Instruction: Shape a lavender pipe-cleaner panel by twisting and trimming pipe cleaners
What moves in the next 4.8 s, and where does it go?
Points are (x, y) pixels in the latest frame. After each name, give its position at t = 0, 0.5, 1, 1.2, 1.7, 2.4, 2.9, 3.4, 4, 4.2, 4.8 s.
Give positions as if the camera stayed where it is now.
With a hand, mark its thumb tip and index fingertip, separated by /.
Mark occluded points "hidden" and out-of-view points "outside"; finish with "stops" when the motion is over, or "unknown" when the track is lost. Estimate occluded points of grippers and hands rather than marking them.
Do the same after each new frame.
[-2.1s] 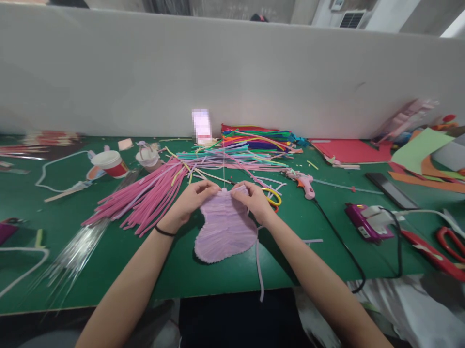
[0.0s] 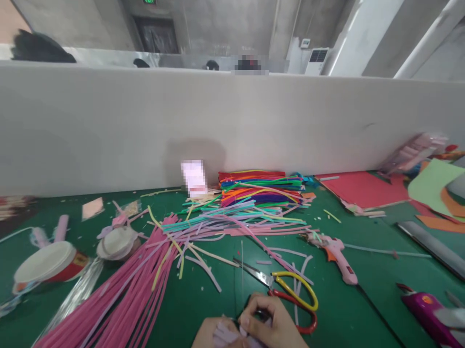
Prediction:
lavender pipe-cleaner panel: (234, 338) (236, 337) (238, 335) outside outside outside outside outside outside outside outside

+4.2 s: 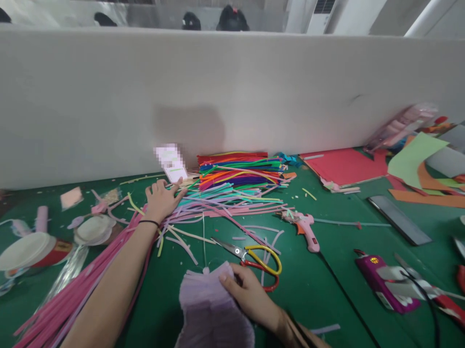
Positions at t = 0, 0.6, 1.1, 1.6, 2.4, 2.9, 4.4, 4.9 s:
lavender pipe-cleaner panel: (213, 309) (213, 319) (214, 314) (214, 316) (213, 323) outside outside outside
left hand: (185, 192)/(180, 180) (181, 195)/(175, 181) (188, 194)/(181, 180) (189, 195)/(181, 180) (178, 196)/(164, 181) (183, 298)/(185, 291) (187, 303)/(192, 302) (188, 302)/(193, 301)
right hand: (222, 276)/(216, 284) (221, 278)/(218, 286) (220, 278)/(217, 286) (220, 278)/(216, 286) (222, 279)/(217, 285) (213, 301)/(211, 306) unknown

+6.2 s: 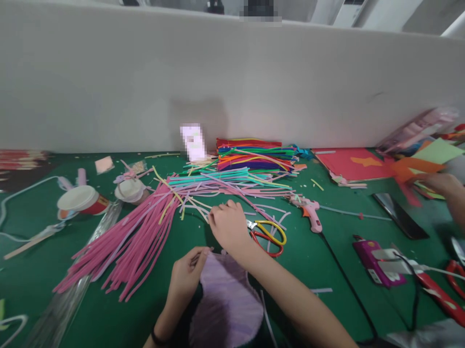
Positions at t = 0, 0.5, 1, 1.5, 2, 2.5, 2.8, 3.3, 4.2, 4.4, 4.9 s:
lavender pipe-cleaner panel: (226, 302) (226, 299) (218, 289) stops
short lavender pipe cleaner: hidden (217, 192) (213, 241) (214, 239) (212, 241) (212, 242) (211, 243) (214, 244) stops
left hand: (209, 252)/(212, 253) (209, 251)/(211, 250) (199, 245)/(197, 240) (196, 243)/(197, 238) (197, 245)/(195, 240) (195, 243)/(193, 236) (194, 242)/(188, 233) (194, 242)/(192, 239) (194, 242)/(193, 241) stops
right hand: (212, 215)/(214, 219) (230, 202)/(227, 206) (230, 240)/(227, 243) (234, 235)/(236, 242) (230, 246)/(227, 246) (230, 245)/(224, 246) (231, 245)/(225, 245) (235, 242)/(227, 246) (232, 233)/(231, 235) stops

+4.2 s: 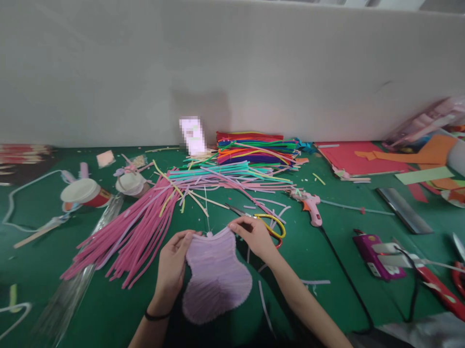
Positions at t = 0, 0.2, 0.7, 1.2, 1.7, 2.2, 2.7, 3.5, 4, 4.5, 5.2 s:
lavender pipe-cleaner panel: (216, 276) (216, 276) (216, 279) (217, 274) (217, 274) (217, 273) (216, 273) (219, 273) (218, 273) (222, 272) (245, 302)
short lavender pipe cleaner: (212, 237) (212, 236) (212, 238) (213, 232) (214, 232) (214, 231) (214, 231) (225, 220) (294, 213) (233, 228) (247, 248)
left hand: (193, 234)/(192, 234) (193, 234)/(192, 234) (194, 235)/(193, 234) (192, 233)/(191, 233) (194, 234)/(193, 233) (194, 234)/(193, 232) (194, 234)/(192, 232) (194, 235)/(193, 233) (191, 233)/(195, 232) (207, 241)/(201, 228) (231, 258)/(229, 260)
right hand: (231, 225)/(229, 228) (231, 224)/(228, 225) (230, 225)/(229, 228) (234, 232)/(238, 230) (260, 228)/(257, 231) (293, 222)/(283, 225) (285, 217)/(279, 233) (245, 215)/(240, 217) (322, 207)/(312, 208) (259, 227)/(249, 228) (269, 236)/(261, 242)

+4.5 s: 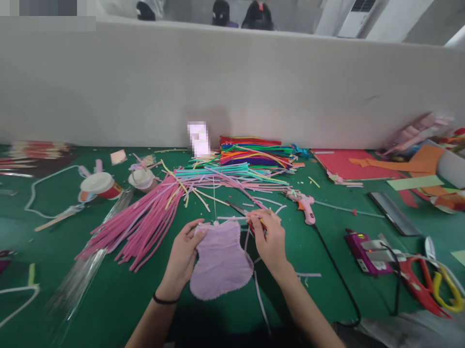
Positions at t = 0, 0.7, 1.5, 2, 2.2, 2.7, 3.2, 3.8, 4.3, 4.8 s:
lavender pipe-cleaner panel: (221, 259) (241, 287) (246, 285) (244, 287) (245, 287) (246, 290) stops
short lavender pipe cleaner: (232, 218) (244, 238) (246, 246) (246, 245) (244, 245) (239, 247) (240, 246) (237, 247) (240, 247) (241, 247)
left hand: (208, 230)/(203, 220) (229, 247)/(227, 250) (242, 254)/(235, 258) (236, 251)/(231, 257) (237, 252)/(233, 255) (239, 250)/(234, 254) (239, 250)/(230, 238) (239, 250)/(234, 251) (239, 247)/(239, 251) (232, 243)/(232, 240)
right hand: (255, 217)/(247, 219) (264, 227)/(257, 231) (263, 242)/(256, 244) (268, 247)/(261, 246) (260, 249)/(252, 244) (244, 245)/(243, 247) (246, 245)/(245, 248) (241, 246)/(240, 248) (244, 250)/(244, 251) (246, 249)/(245, 252)

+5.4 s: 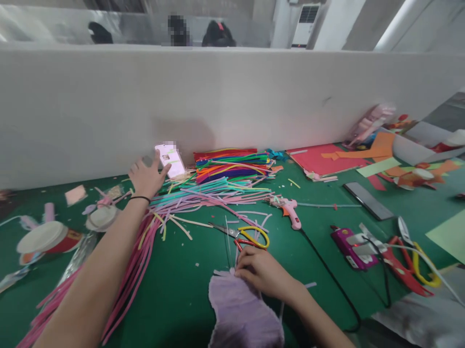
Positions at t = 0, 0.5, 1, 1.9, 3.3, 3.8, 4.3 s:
lavender pipe-cleaner panel: (243, 312) (243, 308) (242, 303) stops
left hand: (170, 166)/(154, 156) (173, 163)/(153, 153) (171, 175)/(158, 167) (175, 176)/(166, 174) (171, 168)/(165, 166) (173, 170)/(162, 162) (172, 173)/(163, 164)

